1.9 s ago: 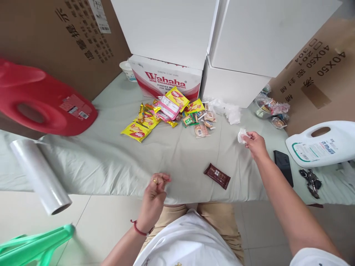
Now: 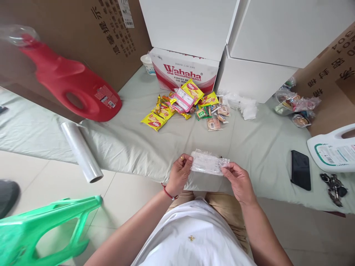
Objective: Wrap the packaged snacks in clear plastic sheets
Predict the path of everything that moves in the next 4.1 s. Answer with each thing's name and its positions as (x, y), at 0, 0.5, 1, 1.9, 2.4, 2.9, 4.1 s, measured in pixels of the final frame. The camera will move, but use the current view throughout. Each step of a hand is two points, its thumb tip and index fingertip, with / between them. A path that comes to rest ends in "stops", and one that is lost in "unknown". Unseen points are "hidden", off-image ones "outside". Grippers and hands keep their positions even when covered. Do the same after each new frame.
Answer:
clear plastic sheet: (209, 163) (213, 173) (225, 178) (222, 169) (218, 169) (221, 172) (190, 172)
left hand: (194, 157)/(191, 164) (198, 165)/(198, 165) (195, 164)/(195, 166) (220, 168)/(213, 169) (225, 168)/(219, 170) (223, 175)/(221, 177) (165, 171)/(151, 186)
right hand: (222, 168)/(222, 170) (233, 169)/(229, 159) (229, 161)/(225, 165) (234, 165)/(231, 165) (225, 173)/(221, 171) (231, 166)/(227, 167) (211, 145)/(210, 149)

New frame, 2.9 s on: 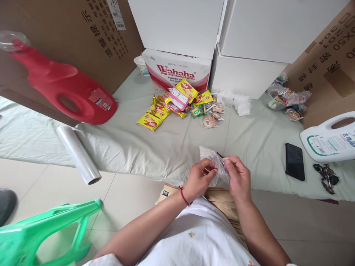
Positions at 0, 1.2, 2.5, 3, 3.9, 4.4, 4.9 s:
clear plastic sheet: (215, 166) (187, 166) (196, 162) (186, 151) (192, 155) (193, 156) (199, 156)
left hand: (219, 169)/(217, 171) (162, 168)/(149, 183) (181, 146)/(176, 149) unknown
right hand: (227, 161)/(223, 162) (207, 141)/(207, 145) (228, 136)/(229, 140) (211, 123)/(212, 127) (202, 152)/(208, 153) (206, 147)/(206, 139) (225, 138)/(226, 136)

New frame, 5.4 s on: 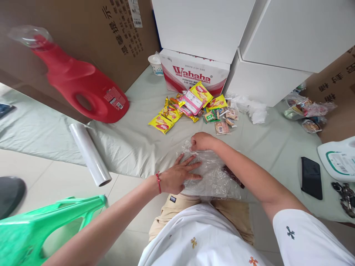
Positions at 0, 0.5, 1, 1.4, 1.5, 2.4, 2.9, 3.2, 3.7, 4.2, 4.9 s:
clear plastic sheet: (211, 168) (202, 160) (207, 158) (212, 157) (211, 158) (211, 157) (213, 159) (210, 156) (212, 161) (205, 166) (201, 169)
pink wafer packet: hidden hidden hidden hidden hidden hidden hidden hidden hidden (188, 110) (205, 98)
left hand: (180, 185)/(202, 179) (174, 166)/(188, 163) (186, 164)/(190, 163) (184, 158)/(189, 155) (182, 159)/(187, 156) (180, 130)/(180, 132) (195, 135)/(195, 136) (177, 122)/(176, 122) (196, 142)/(198, 138) (192, 147)/(191, 136) (191, 147)/(191, 136)
right hand: (192, 149)/(194, 147) (188, 128)/(184, 129) (200, 117)/(198, 117) (191, 171)/(188, 166) (184, 178)/(181, 165) (181, 182)/(180, 167) (181, 182)/(179, 167) (179, 181)/(178, 166) (178, 186)/(176, 171) (199, 127)/(198, 124) (208, 97)/(211, 101)

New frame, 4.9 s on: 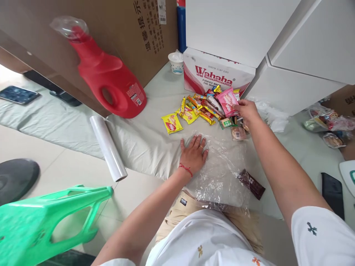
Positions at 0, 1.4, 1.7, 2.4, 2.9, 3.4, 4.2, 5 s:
pink wafer packet: (227, 102) (220, 166) stops
pink wafer packet with white label: hidden (233, 107) (221, 155) (218, 161) (222, 162) stops
left hand: (207, 150)/(207, 139) (203, 148)/(205, 138) (202, 147)/(204, 138) (201, 147)/(203, 137) (193, 143)/(192, 135) (200, 146)/(188, 125) (190, 159)/(194, 157) (211, 167)/(212, 169)
right hand: (229, 101)/(231, 105) (226, 115)/(238, 105) (226, 165)/(217, 145) (216, 173)/(214, 152) (220, 143)/(220, 132) (221, 145)/(220, 145) (220, 174)/(211, 169) (230, 165)/(223, 161)

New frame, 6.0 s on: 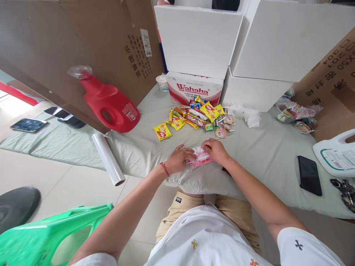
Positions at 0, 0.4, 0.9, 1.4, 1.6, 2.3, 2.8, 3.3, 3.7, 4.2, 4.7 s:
clear plastic sheet: (200, 157) (198, 156) (193, 154) (206, 153) (204, 152) (206, 152) (197, 154) (198, 154) (206, 154) (206, 154) (209, 152)
left hand: (183, 162)/(197, 163) (191, 166)/(188, 154) (173, 153)/(174, 149) (202, 153)/(204, 145) (202, 153)/(205, 145) (203, 153)/(205, 145) (177, 155)/(170, 151) (181, 151)/(177, 153) (198, 149)/(200, 151) (196, 151)/(198, 145) (202, 153)/(202, 145)
right hand: (204, 146)/(202, 148) (203, 147)/(202, 148) (203, 147)/(201, 148) (216, 138)/(214, 140) (217, 152)/(217, 149) (228, 142)/(227, 142) (198, 153)/(195, 147) (197, 153)/(194, 147) (203, 152)/(196, 146) (199, 157)/(195, 148) (209, 151)/(204, 146)

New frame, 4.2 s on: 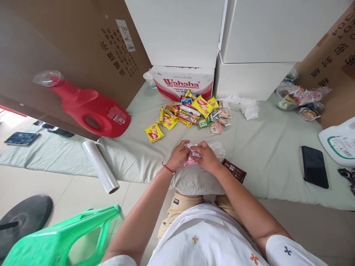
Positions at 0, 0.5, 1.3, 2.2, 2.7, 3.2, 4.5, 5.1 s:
clear plastic sheet: (200, 154) (203, 152) (204, 153) (193, 152) (198, 150) (197, 150) (191, 155) (190, 157)
pink wafer packet: (192, 159) (192, 159) (192, 159) (194, 154) (198, 151) (197, 151) (192, 156) (190, 158)
pink wafer packet with white label: (192, 155) (192, 155) (192, 155) (194, 152) (198, 150) (197, 150) (191, 154) (190, 156)
left hand: (189, 151)/(192, 144) (196, 153)/(196, 144) (197, 156)/(196, 146) (188, 158)/(188, 143) (195, 153)/(201, 147) (193, 154)/(194, 143) (190, 161)/(189, 147) (191, 164)/(188, 148)
right hand: (193, 158)/(189, 148) (203, 150)/(198, 145) (209, 147)/(214, 150) (187, 163)/(186, 156) (193, 168)/(189, 158) (197, 174)/(191, 161) (192, 158)/(190, 146) (194, 166)/(189, 147)

